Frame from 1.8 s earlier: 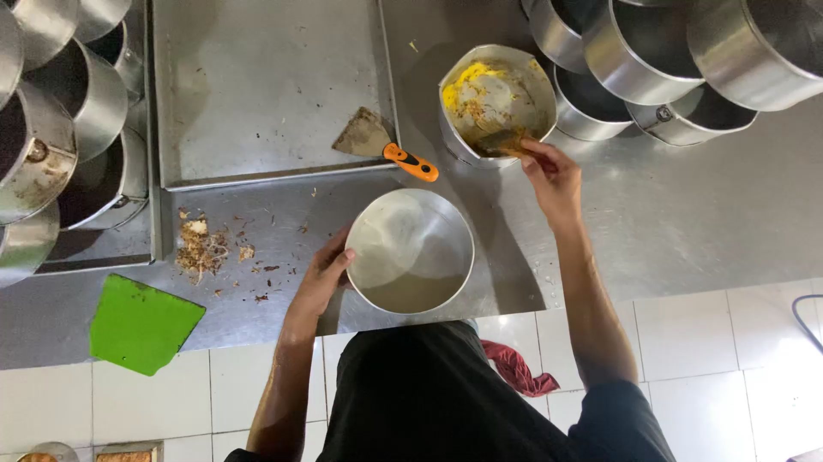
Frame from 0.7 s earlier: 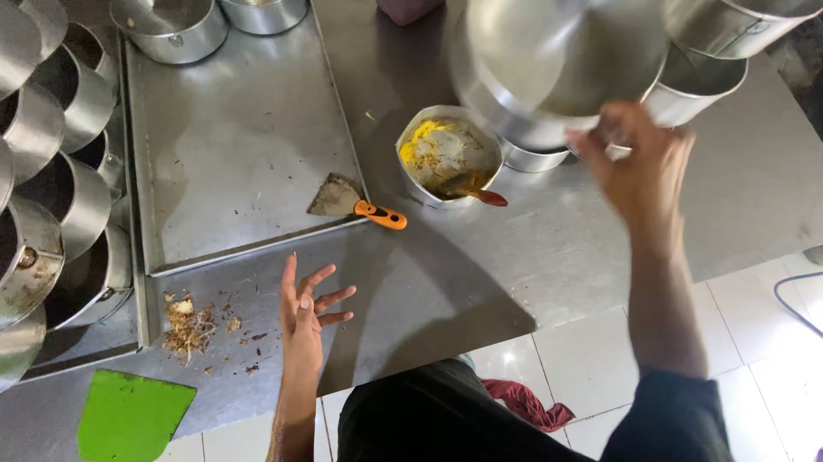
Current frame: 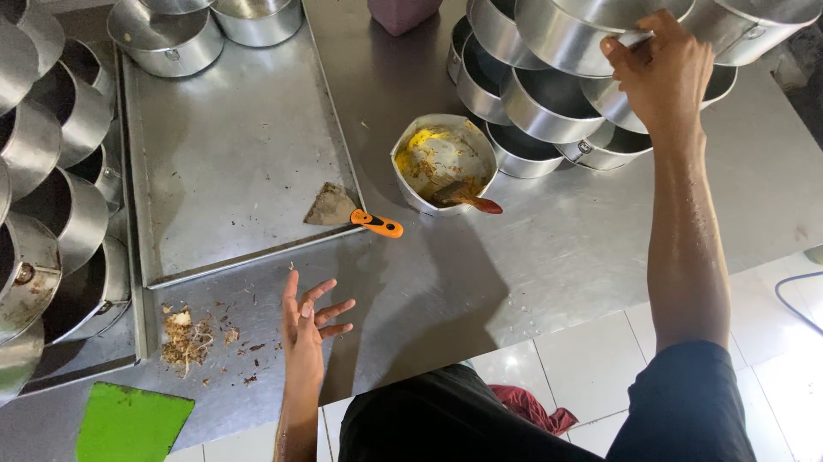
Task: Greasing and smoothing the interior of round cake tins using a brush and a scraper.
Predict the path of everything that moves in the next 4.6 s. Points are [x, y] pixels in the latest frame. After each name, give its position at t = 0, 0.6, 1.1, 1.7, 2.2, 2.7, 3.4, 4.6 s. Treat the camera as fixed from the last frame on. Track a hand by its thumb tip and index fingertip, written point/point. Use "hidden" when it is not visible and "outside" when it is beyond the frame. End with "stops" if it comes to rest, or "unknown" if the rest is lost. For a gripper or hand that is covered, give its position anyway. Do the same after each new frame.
round aluminium cake tin with crumbs: [174, 4] [174, 4] [174, 4] [174, 4] [174, 4] [174, 4] [165, 36] [195, 148]
round aluminium cake tin with hanging ring: [167, 36] [167, 36] [167, 36] [167, 36] [167, 36] [167, 36] [130, 66] [192, 227]
stained round aluminium cake tin: [259, 17] [259, 17] [259, 17] [259, 17] [259, 17] [240, 20] [234, 33] [269, 188]
left hand: [306, 301]/[294, 272] [306, 309]/[292, 277] [324, 275]/[303, 253] [325, 306]/[303, 283] [322, 299]/[301, 277] [219, 134]/[167, 91] [216, 142]/[176, 109] [159, 195]/[116, 200]
right hand: [615, 49]/[634, 38] [629, 76]/[648, 47] [447, 187]/[444, 168] [310, 154]/[296, 132] [286, 78]/[265, 38] [280, 78]/[260, 39] [290, 96]/[270, 65] [395, 273]/[397, 232]

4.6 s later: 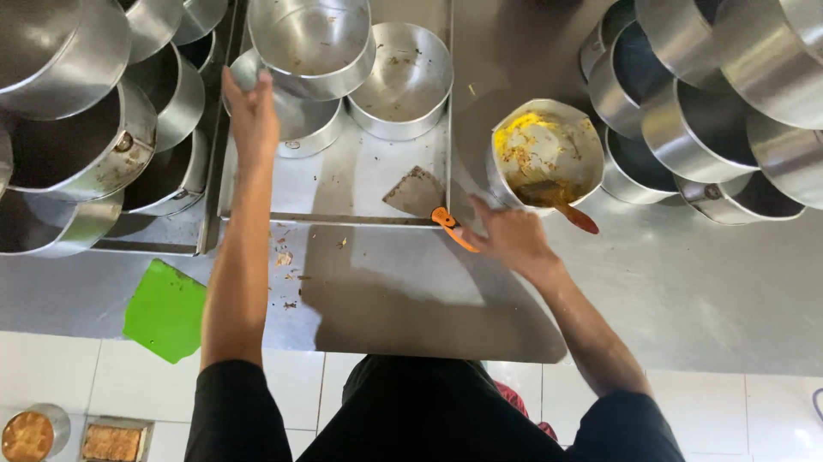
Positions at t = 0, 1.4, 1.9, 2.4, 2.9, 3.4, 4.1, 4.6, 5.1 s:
orange-handled metal scraper: [437, 213] [585, 279] [525, 284] [507, 286] [496, 295] [480, 289] [460, 317] [462, 305] [446, 308]
round aluminium cake tin with crumbs: [311, 41] [443, 300] [470, 294] stops
left hand: [267, 77]/[222, 68] [390, 282]/[394, 264] [416, 290]/[412, 270] [428, 315]/[412, 271] [426, 311]/[414, 272] [426, 311]/[415, 269] [423, 307]/[412, 268] stops
right hand: [461, 234]/[476, 195] [684, 311]/[665, 298] [530, 289]/[536, 274] [500, 285]/[505, 270] [498, 293]/[491, 289] [485, 286]/[496, 285] [459, 318]/[454, 309] [470, 304]/[457, 287] [439, 316]/[427, 300]

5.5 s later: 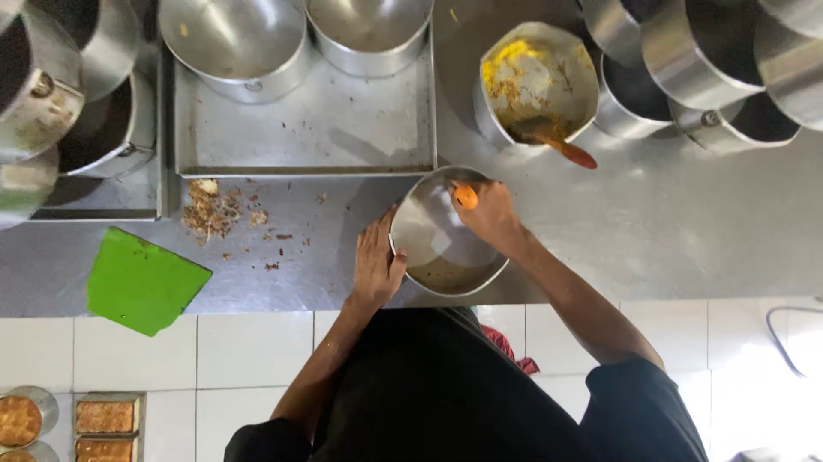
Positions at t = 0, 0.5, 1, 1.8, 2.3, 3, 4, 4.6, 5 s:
orange-handled metal scraper: [458, 193] [453, 206] [448, 241] [441, 270] [429, 247] [417, 212] [421, 211] [431, 201] [420, 221]
right hand: [451, 193]/[457, 189] [451, 208]/[440, 201] [444, 251]/[438, 245] [438, 279]/[433, 275] [433, 251]/[440, 252] [416, 217]/[410, 208] [424, 225]/[411, 211] [427, 207]/[432, 191] [419, 234]/[413, 221]

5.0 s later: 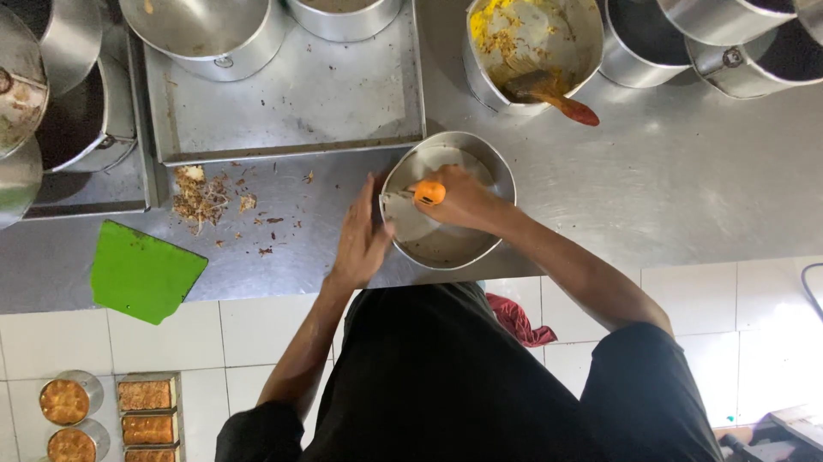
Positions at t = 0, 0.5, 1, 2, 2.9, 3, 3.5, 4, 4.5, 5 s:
orange-handled metal scraper: [418, 193] [409, 221] [404, 205] [396, 213] [411, 196] [404, 217] [402, 200] [403, 207] [407, 200] [403, 192]
left hand: [392, 223]/[367, 178] [399, 242]/[384, 192] [406, 249]/[381, 192] [396, 248]/[387, 188] [400, 240]/[382, 198] [397, 237]/[383, 196] [396, 223]/[384, 180] [399, 233]/[387, 188] [395, 232]/[383, 183] [399, 226]/[388, 182]
right hand: [417, 207]/[411, 192] [422, 220]/[395, 218] [414, 212]/[398, 200] [406, 224]/[387, 215] [415, 204]/[421, 187] [413, 211]/[406, 197] [420, 195]/[414, 189] [412, 211]/[404, 202] [416, 212]/[396, 201] [417, 192]/[401, 178]

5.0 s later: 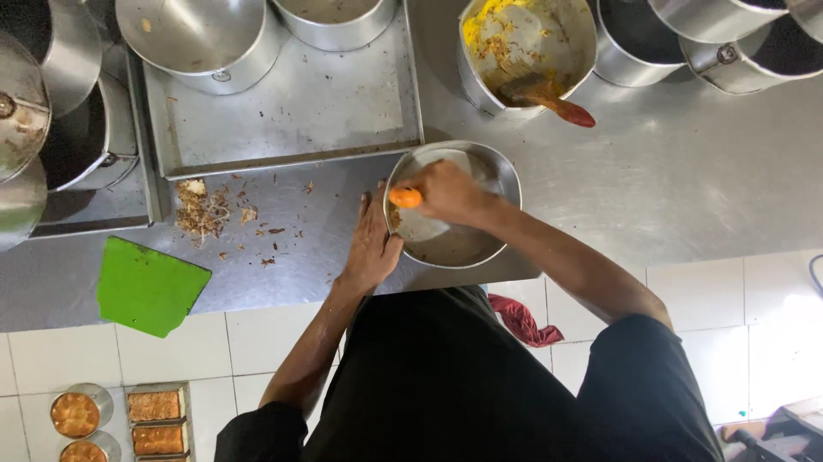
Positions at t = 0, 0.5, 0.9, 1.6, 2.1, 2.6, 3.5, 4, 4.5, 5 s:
orange-handled metal scraper: [400, 196] [407, 204] [431, 184] [426, 181] [400, 215] [407, 186] [430, 202] [439, 200] [431, 178] [417, 180]
left hand: [396, 230]/[385, 186] [389, 223]/[379, 179] [399, 240]/[379, 194] [396, 241]/[379, 196] [393, 237]/[380, 188] [391, 233]/[380, 186] [381, 222]/[376, 189] [383, 221]/[378, 188] [381, 218]/[377, 187] [378, 214]/[376, 181]
right hand: [414, 195]/[398, 183] [410, 224]/[399, 212] [428, 189]/[428, 183] [416, 190]/[420, 185] [409, 215]/[391, 204] [403, 190]/[405, 182] [430, 211]/[425, 203] [437, 202]/[437, 195] [449, 187]/[437, 177] [408, 196]/[422, 192]

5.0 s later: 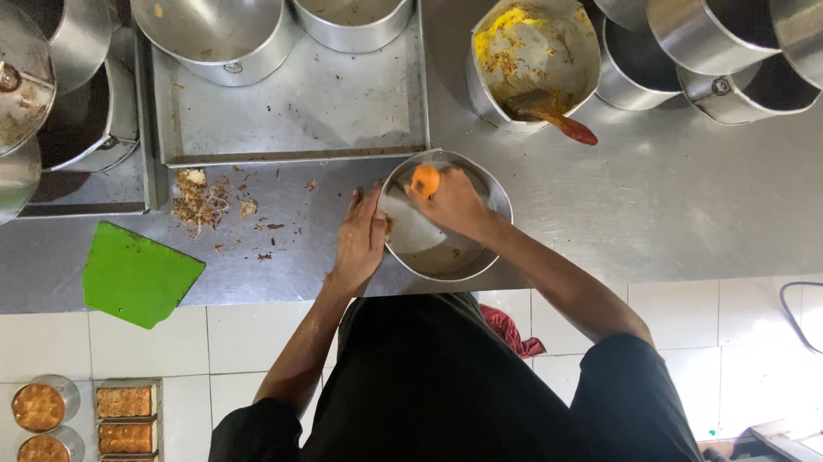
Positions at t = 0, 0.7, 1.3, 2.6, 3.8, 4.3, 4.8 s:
orange-handled metal scraper: [417, 185] [433, 185] [389, 213] [433, 210] [433, 188] [406, 198] [406, 222]
left hand: [378, 215]/[378, 182] [404, 245]/[380, 194] [400, 248]/[379, 193] [390, 201]/[391, 173] [393, 229]/[376, 183] [394, 244]/[379, 192] [389, 242]/[382, 187]
right hand: [407, 199]/[421, 196] [418, 196]/[431, 194] [399, 217]/[410, 207] [427, 233]/[428, 223] [426, 197]/[434, 182] [404, 213]/[400, 201] [409, 212]/[398, 205]

